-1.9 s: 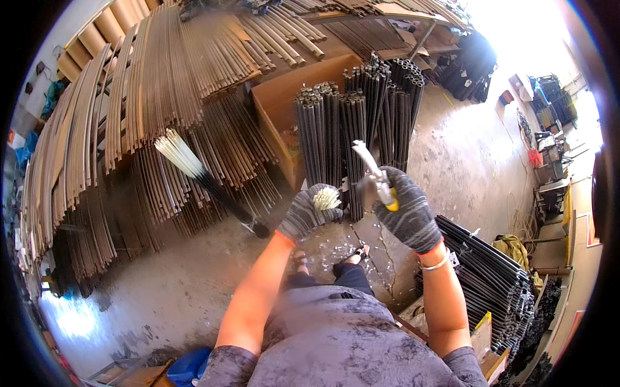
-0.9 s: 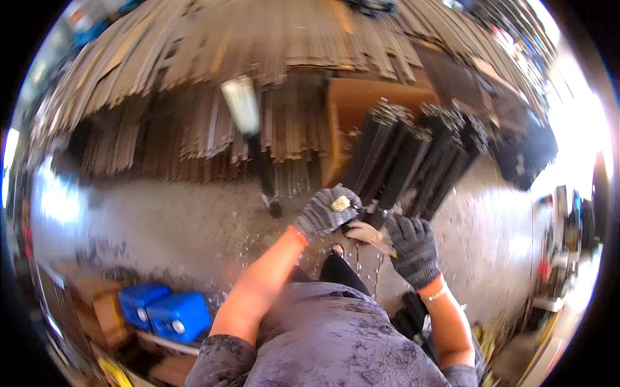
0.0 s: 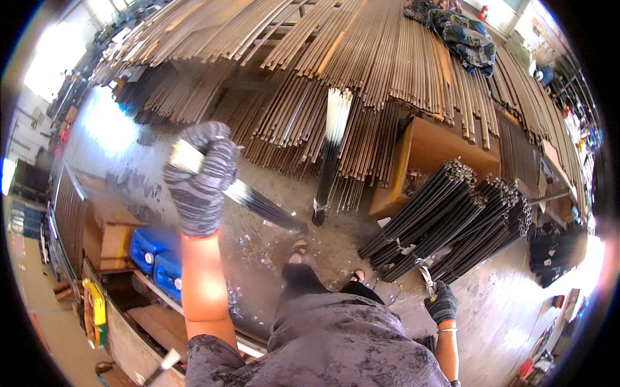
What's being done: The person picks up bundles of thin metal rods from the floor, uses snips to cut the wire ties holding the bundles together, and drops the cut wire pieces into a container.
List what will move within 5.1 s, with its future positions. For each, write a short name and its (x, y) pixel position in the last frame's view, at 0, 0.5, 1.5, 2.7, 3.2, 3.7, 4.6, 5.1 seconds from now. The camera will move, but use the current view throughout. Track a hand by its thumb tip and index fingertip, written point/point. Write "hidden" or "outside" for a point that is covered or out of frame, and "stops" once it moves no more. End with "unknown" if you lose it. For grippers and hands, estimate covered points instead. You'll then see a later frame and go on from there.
yellow-handled metal snips: (428, 283) (391, 307) (358, 340) (358, 321) (353, 329) (349, 336) (360, 331) (336, 360)
bundle of thin white-tipped black rods: (237, 192) (259, 161) (298, 133) stops
bundle of thin white-tipped black rods: (330, 155) (330, 155) (330, 155) (334, 147) (277, 173) (232, 185) (249, 178) (320, 237)
left hand: (225, 142)/(216, 127) (254, 122)/(255, 121) (294, 97)/(289, 90) (361, 130)/(346, 100) (278, 153)/(278, 152) (226, 172)/(225, 171) (244, 165)/(247, 158) (334, 246)/(338, 240)
right hand: (428, 297)/(437, 282) (380, 320)/(395, 310) (342, 349)/(355, 347) (343, 330)/(359, 327) (302, 365)/(313, 366) (335, 337)/(345, 335) (345, 331)/(358, 328) (324, 364)/(334, 362)

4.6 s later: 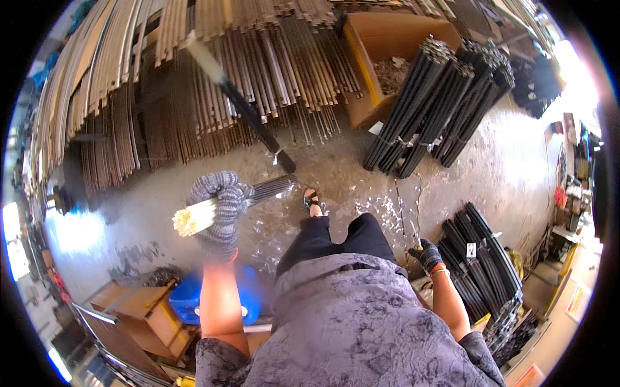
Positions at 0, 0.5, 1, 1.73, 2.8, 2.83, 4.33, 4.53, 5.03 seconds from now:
yellow-handled metal snips: (419, 244) (414, 278) (429, 272) (426, 275) (449, 248) (448, 249) (450, 233) (463, 227) (449, 234)
bundle of thin white-tipped black rods: (240, 198) (337, 191) (360, 191) (382, 204) (384, 204) (385, 205) (398, 194) stops
left hand: (228, 193)/(224, 183) (366, 194)/(366, 186) (387, 192)/(387, 184) (421, 216)/(417, 202) (414, 221)/(419, 215) (415, 223)/(420, 216) (425, 214)/(425, 206) (423, 210)/(424, 201) (423, 216)/(427, 206)
right hand: (408, 252)/(415, 242) (407, 289)/(413, 281) (423, 279)/(428, 273) (419, 287)/(424, 280) (443, 265)/(463, 239) (443, 264)/(464, 239) (454, 248)/(463, 230) (460, 240)/(471, 224) (449, 252)/(466, 223)

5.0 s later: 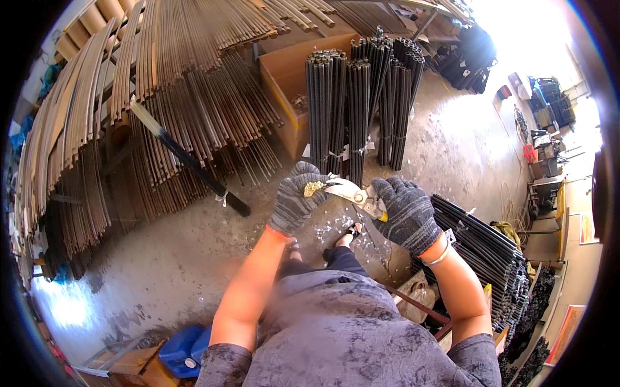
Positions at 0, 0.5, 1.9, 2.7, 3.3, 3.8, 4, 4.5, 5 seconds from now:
yellow-handled metal snips: (366, 200) (364, 200) (367, 203) (365, 204) (378, 189) (364, 200) (364, 201) (370, 200) (373, 198)
right hand: (377, 220)/(378, 182) (373, 213)/(374, 186) (376, 222)/(379, 184) (375, 219)/(377, 191) (383, 208)/(389, 180) (374, 216)/(378, 195) (374, 215)/(379, 195) (378, 215)/(380, 193) (385, 214)/(386, 186)

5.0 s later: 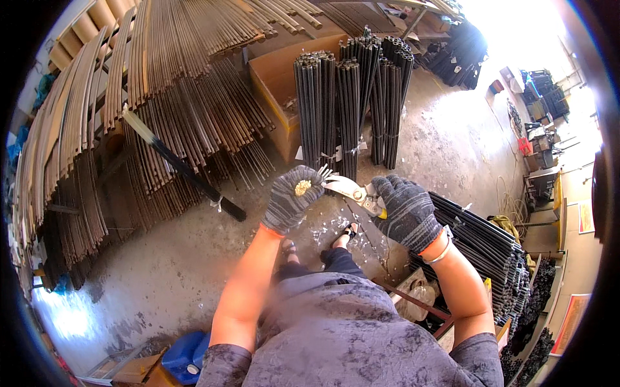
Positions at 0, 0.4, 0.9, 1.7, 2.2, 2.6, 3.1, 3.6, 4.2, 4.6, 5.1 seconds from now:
yellow-handled metal snips: (365, 197) (362, 198) (368, 197) (365, 205) (372, 201) (367, 204) (366, 204) (376, 197) (371, 206) (369, 205) (379, 196)
bundle of thin white-tipped black rods: (305, 187) (311, 189) (313, 191) (315, 190) (314, 188) (314, 190) (315, 192) stops
left hand: (318, 189)/(318, 180) (327, 190)/(325, 182) (328, 193)/(325, 183) (326, 198)/(325, 185) (326, 195)/(324, 185) (326, 196)/(324, 186) (332, 194)/(327, 186) stops
right hand: (378, 213)/(377, 185) (377, 214)/(377, 185) (378, 213)/(380, 192) (374, 224)/(378, 195) (378, 220)/(382, 198) (376, 224)/(381, 192) (375, 223)/(380, 193) (379, 220)/(386, 194) (379, 223)/(384, 195) (382, 222)/(383, 193) (381, 215)/(389, 191)

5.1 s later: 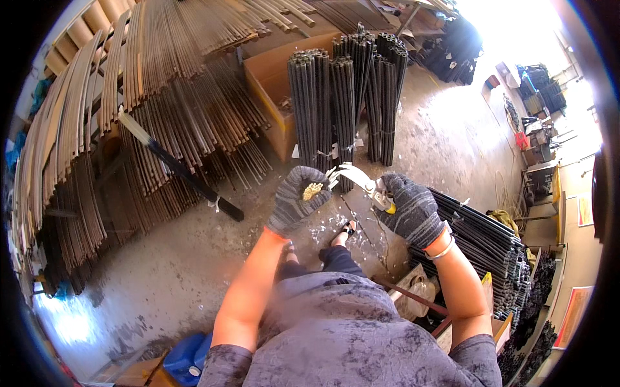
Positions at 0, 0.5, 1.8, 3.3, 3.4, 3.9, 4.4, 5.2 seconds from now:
yellow-handled metal snips: (374, 191) (363, 204) (358, 194) (366, 205) stops
right hand: (377, 210)/(384, 186) (376, 221)/(378, 185) (364, 209)/(369, 189) (374, 218)/(377, 197) (374, 217)/(377, 198) (379, 217)/(383, 189) (378, 221)/(383, 185) (377, 224)/(382, 189)

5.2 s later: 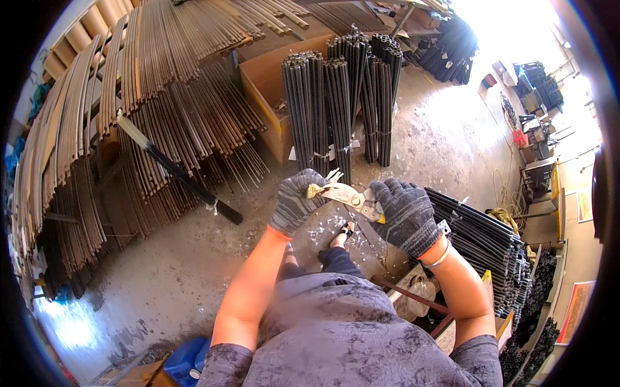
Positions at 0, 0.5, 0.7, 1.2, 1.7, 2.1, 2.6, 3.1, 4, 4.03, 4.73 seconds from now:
yellow-handled metal snips: (362, 203) (362, 200) (361, 198) (366, 195) (357, 196) (357, 196) (357, 195) (368, 184) (365, 196) stops
left hand: (330, 196)/(325, 186) (333, 195)/(327, 184) (331, 193)/(325, 183) (322, 192)/(322, 181) (325, 191)/(319, 182) (324, 188)/(320, 182) (324, 190)/(322, 180) (325, 187)/(323, 180) (319, 188)/(320, 180) (321, 188)/(320, 180) (325, 187)/(322, 181)
right hand: (373, 223)/(377, 188) (376, 217)/(377, 185) (375, 216)/(376, 184) (376, 209)/(380, 184) (372, 214)/(372, 181) (373, 215)/(371, 178) (369, 210)/(371, 186) (374, 202)/(376, 181) (376, 216)/(378, 178) stops

